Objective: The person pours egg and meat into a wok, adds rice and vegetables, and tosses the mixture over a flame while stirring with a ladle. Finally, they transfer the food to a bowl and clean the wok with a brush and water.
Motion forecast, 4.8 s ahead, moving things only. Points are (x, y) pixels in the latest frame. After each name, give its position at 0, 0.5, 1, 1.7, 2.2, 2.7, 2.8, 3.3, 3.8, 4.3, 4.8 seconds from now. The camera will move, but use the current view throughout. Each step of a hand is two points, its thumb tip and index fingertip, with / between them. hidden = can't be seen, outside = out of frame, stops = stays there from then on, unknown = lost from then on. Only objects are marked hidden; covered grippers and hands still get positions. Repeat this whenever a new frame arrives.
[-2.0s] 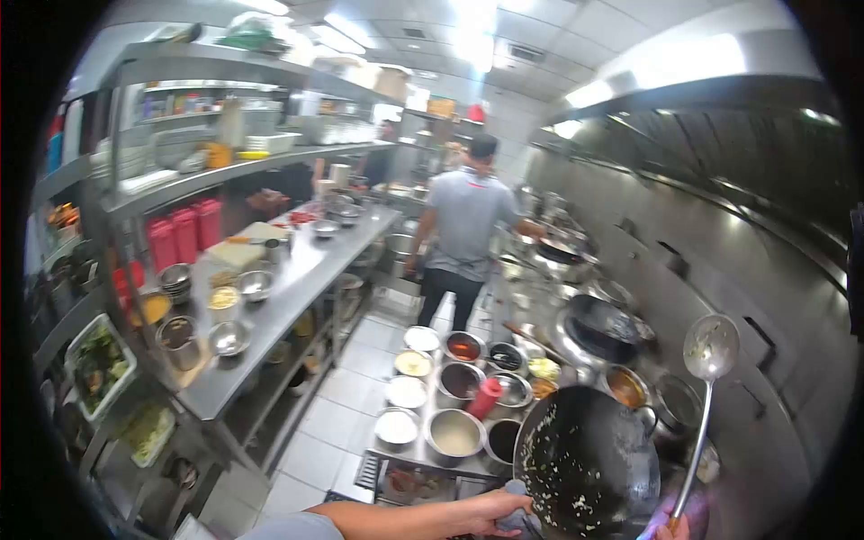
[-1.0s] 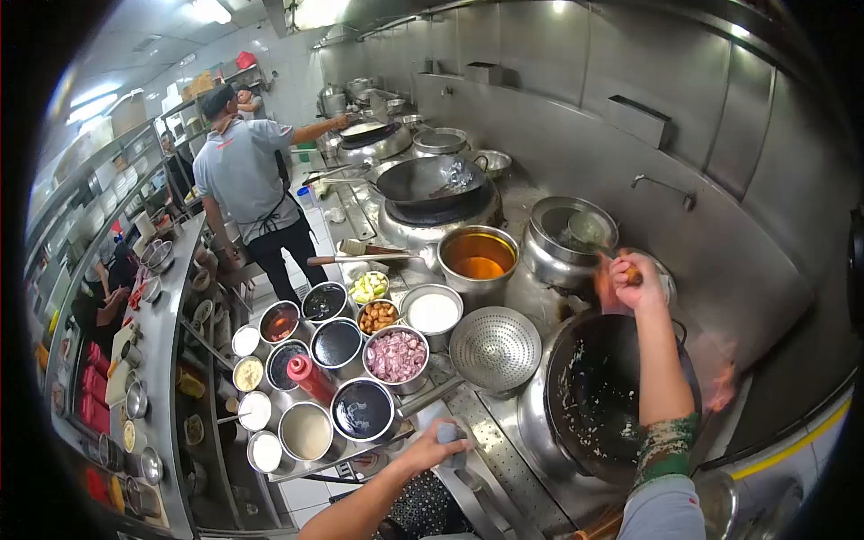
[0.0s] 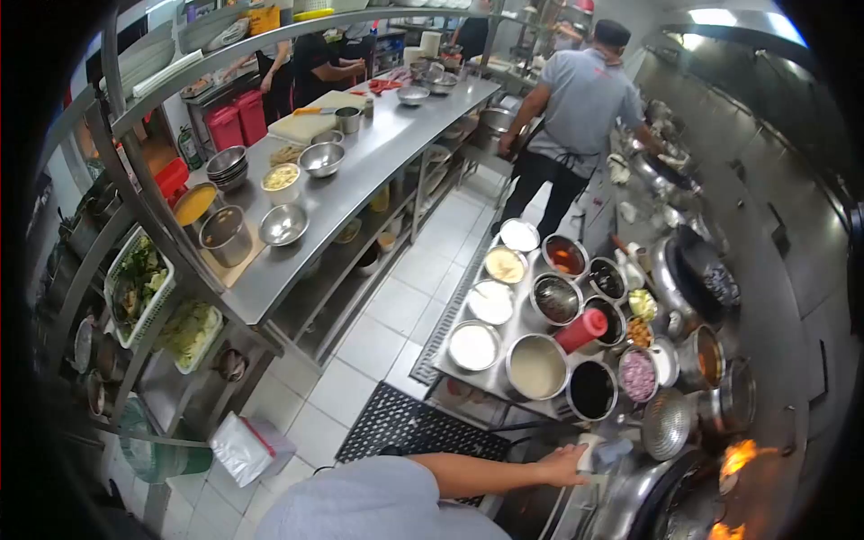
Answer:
long steel ladle with wooden grip: hidden hidden hidden (760, 406) (765, 428) (769, 453) (763, 471) (698, 533) (692, 501) (699, 489) (711, 489)
bamboo wok brush: outside outside outside outside outside outside outside outside outside outside (700, 525)

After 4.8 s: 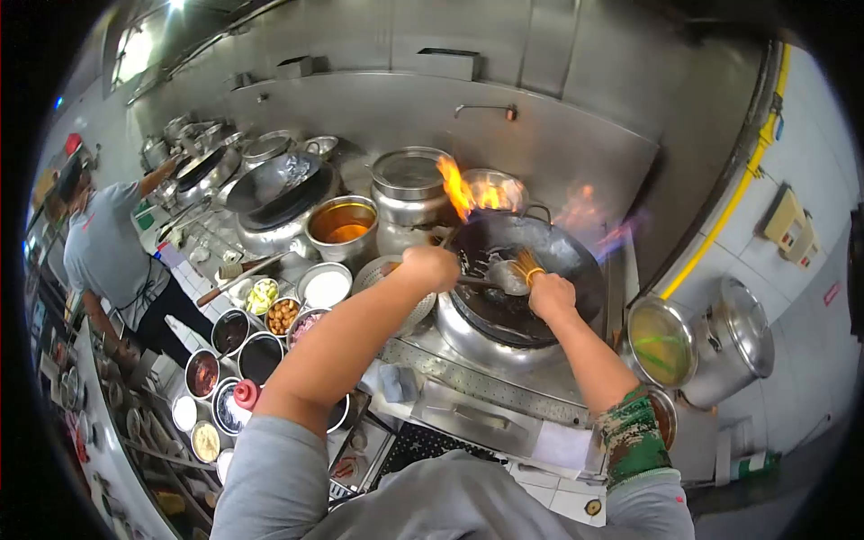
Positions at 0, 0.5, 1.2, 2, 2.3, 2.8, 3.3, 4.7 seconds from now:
long steel ladle with wooden grip: (471, 281) (489, 261) (448, 277) (454, 266) (467, 259) (465, 256) (463, 239) (646, 357)
bamboo wok brush: (531, 271) (546, 275) (565, 282) (585, 255) (598, 258) (627, 245) (606, 272) (640, 269)
left hand: (452, 279)/(440, 275) (480, 247)/(470, 246) (392, 287)/(390, 285) (385, 302)/(379, 294) (401, 297)/(390, 293) (416, 307)/(402, 306) (429, 300)/(416, 303) (655, 389)/(637, 405)
right hand: (537, 292)/(539, 287) (552, 299)/(551, 295) (585, 295)/(587, 286) (614, 281)/(609, 273) (624, 283)/(620, 270) (637, 276)/(633, 264) (623, 293)/(618, 283) (676, 306)/(677, 290)

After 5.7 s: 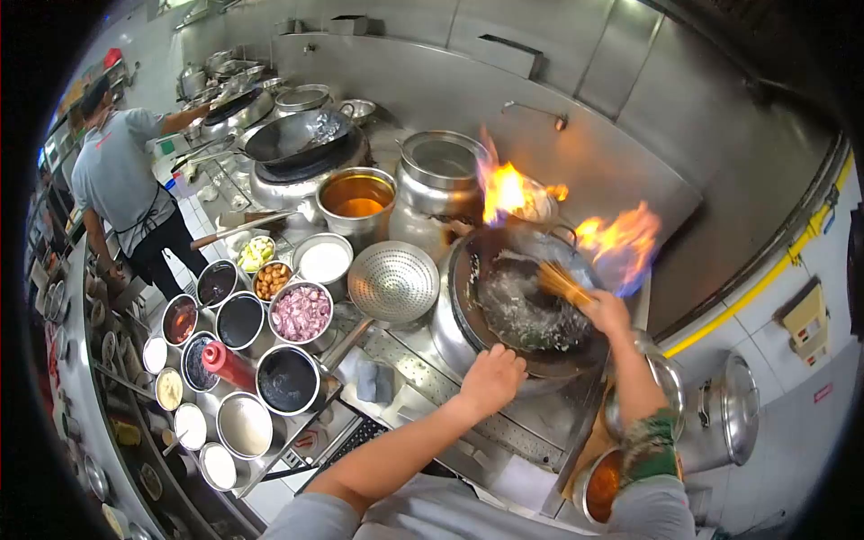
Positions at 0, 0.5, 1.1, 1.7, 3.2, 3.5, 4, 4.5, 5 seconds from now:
folded blue-grey cloth: (374, 382) (374, 382) (374, 382) (374, 382) (374, 383) (371, 378) (366, 380) (363, 381) (450, 371)
bamboo wok brush: (568, 289) (557, 322) (541, 310) (539, 333) (620, 304) (571, 295) (563, 270) (520, 267) (549, 296)
left hand: (523, 376)/(516, 372) (527, 377)/(524, 371) (534, 376)/(530, 372) (535, 379)/(536, 367) (376, 394)/(371, 379) (376, 379)/(361, 356) (382, 375)/(368, 365) (384, 383)/(362, 366) (460, 344)/(474, 357)
right hand: (579, 309)/(586, 296) (577, 348)/(582, 330) (561, 336)/(561, 327) (574, 360)/(575, 340) (643, 333)/(645, 316) (594, 320)/(598, 310) (568, 299)/(575, 286) (542, 301)/(543, 288) (563, 309)/(560, 301)

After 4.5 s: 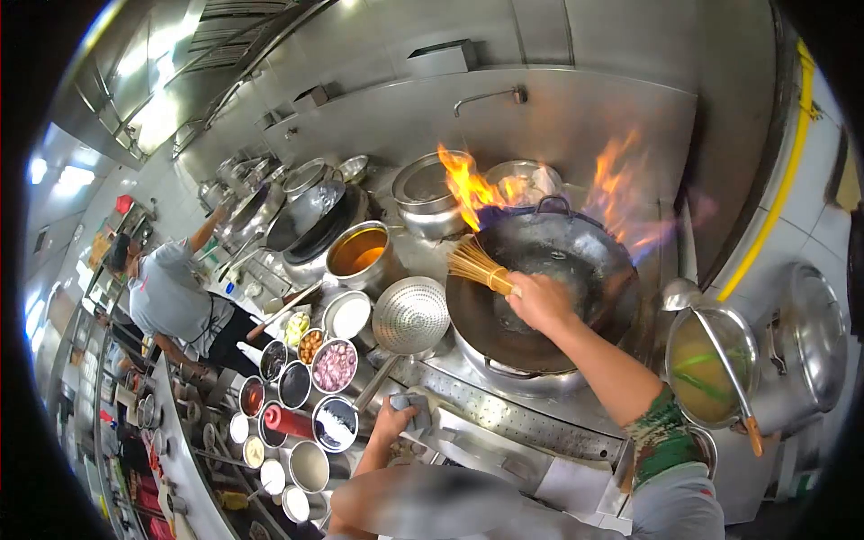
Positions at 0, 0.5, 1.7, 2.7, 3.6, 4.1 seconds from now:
black wok: (541, 292) (541, 292) (537, 301) (415, 178) (442, 125) (483, 229)
folded blue-grey cloth: (412, 410) (471, 387) (485, 385) (398, 218) (424, 137) (411, 279)
bamboo wok brush: (485, 270) (530, 287) (513, 287) (601, 422) (593, 426) (630, 375)
left hand: (415, 409)/(397, 398) (450, 362)/(475, 370) (483, 371)/(494, 370) (395, 206)/(396, 206) (435, 143)/(414, 145) (412, 263)/(416, 261)
right hand: (520, 296)/(520, 282) (549, 296)/(546, 288) (545, 314)/(555, 294) (600, 485)/(619, 471) (587, 474)/(606, 467) (631, 443)/(656, 420)

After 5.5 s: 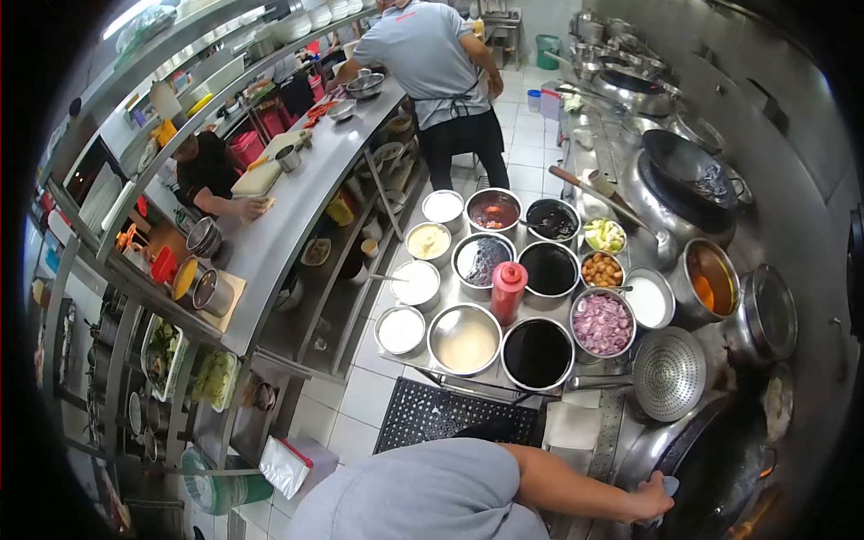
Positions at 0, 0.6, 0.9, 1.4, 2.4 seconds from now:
black wok: hidden (720, 470) (723, 497) stops
folded blue-grey cloth: hidden (656, 500) (622, 462) (593, 430) (614, 451)

